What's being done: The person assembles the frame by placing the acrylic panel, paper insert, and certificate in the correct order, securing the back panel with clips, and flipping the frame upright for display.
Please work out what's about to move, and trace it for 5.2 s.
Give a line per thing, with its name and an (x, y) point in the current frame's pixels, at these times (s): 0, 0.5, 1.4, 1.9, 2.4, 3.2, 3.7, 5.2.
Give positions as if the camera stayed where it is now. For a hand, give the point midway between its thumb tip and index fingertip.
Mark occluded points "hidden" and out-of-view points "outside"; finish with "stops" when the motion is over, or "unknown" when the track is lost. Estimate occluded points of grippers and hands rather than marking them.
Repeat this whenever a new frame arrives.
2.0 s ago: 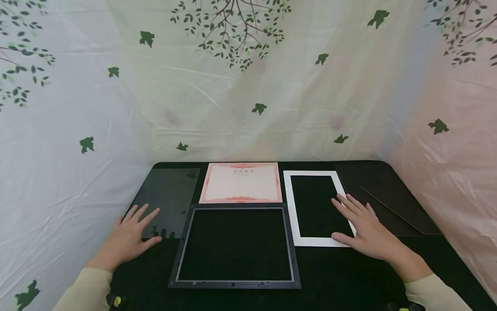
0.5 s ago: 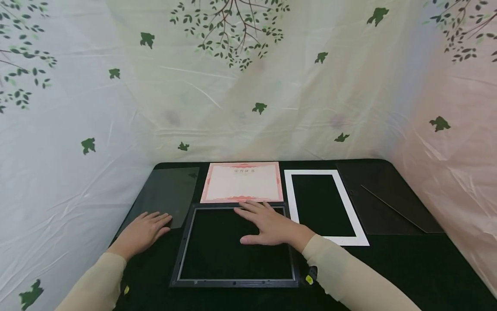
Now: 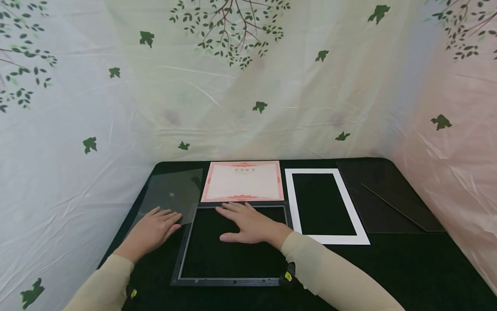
clear acrylic panel: (169, 199) (181, 206) (197, 205) (214, 204) (231, 208) (248, 218) (244, 205) (239, 235)
left hand: (182, 222) (202, 226) (201, 225) (185, 202) (187, 198) (208, 215) (203, 214) (201, 257)
right hand: (220, 223) (210, 222) (223, 220) (242, 205) (275, 190) (305, 191) (291, 202) (273, 241)

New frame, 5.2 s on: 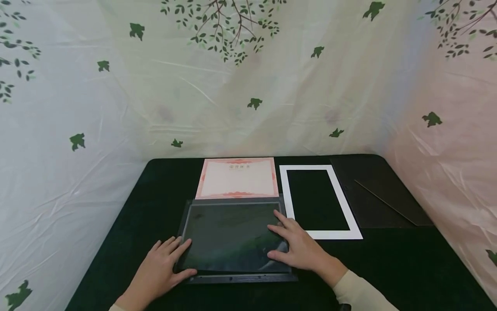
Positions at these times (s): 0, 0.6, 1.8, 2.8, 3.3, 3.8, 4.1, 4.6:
left hand: (196, 256) (195, 260) (194, 266) (196, 260) (200, 255) (199, 256) unknown

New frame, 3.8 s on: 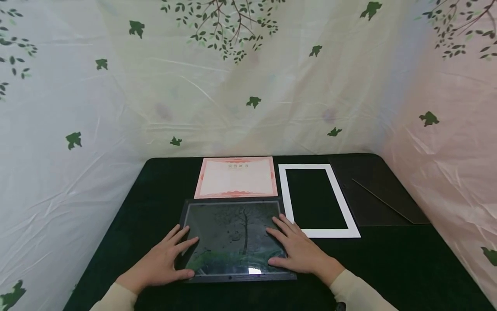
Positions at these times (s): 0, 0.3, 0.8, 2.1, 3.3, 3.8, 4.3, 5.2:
white paper mat border: (315, 198) (315, 198) (315, 198) (312, 199) (301, 195) (293, 198) (280, 203) (255, 186)

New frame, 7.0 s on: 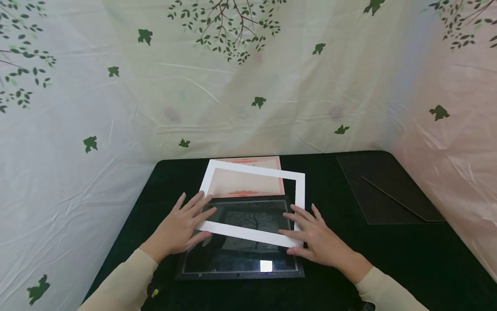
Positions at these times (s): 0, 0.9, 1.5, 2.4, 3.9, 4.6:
white paper mat border: (252, 204) (242, 227) (240, 231) stops
left hand: (215, 221) (207, 237) (205, 241) (203, 244) (202, 185) (211, 183)
right hand: (284, 241) (279, 261) (277, 263) (277, 255) (285, 182) (276, 179)

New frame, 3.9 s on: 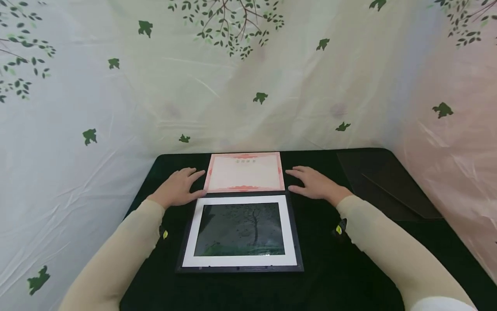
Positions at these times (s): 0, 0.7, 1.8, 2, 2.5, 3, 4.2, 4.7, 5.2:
red-bordered certificate: (245, 172) (244, 172) (243, 172) (243, 171) (245, 171) (252, 165) (264, 157) (247, 167) (266, 177)
left hand: (204, 182) (212, 181) (214, 182) (215, 180) (214, 179) (221, 176) (226, 181) (254, 195) (257, 196)
right hand: (287, 180) (278, 176) (273, 177) (274, 174) (276, 175) (282, 163) (305, 165) (289, 173) (288, 173)

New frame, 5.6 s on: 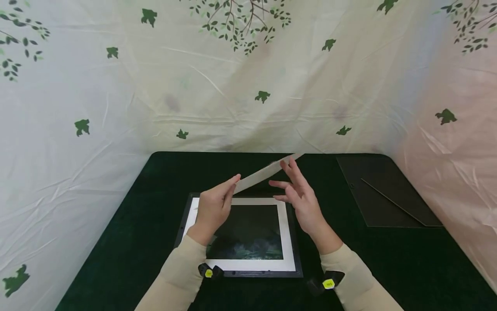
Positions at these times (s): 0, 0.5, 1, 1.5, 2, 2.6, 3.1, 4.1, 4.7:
red-bordered certificate: (262, 174) (252, 162) (235, 160) (220, 170) (212, 162) (232, 170) (232, 180) (244, 202) (246, 216)
left hand: (240, 181) (221, 170) (205, 165) (195, 163) (190, 164) (213, 169) (198, 164) (201, 210) (201, 219)
right hand: (288, 171) (273, 181) (266, 188) (267, 187) (260, 191) (270, 185) (270, 190) (280, 200) (283, 206)

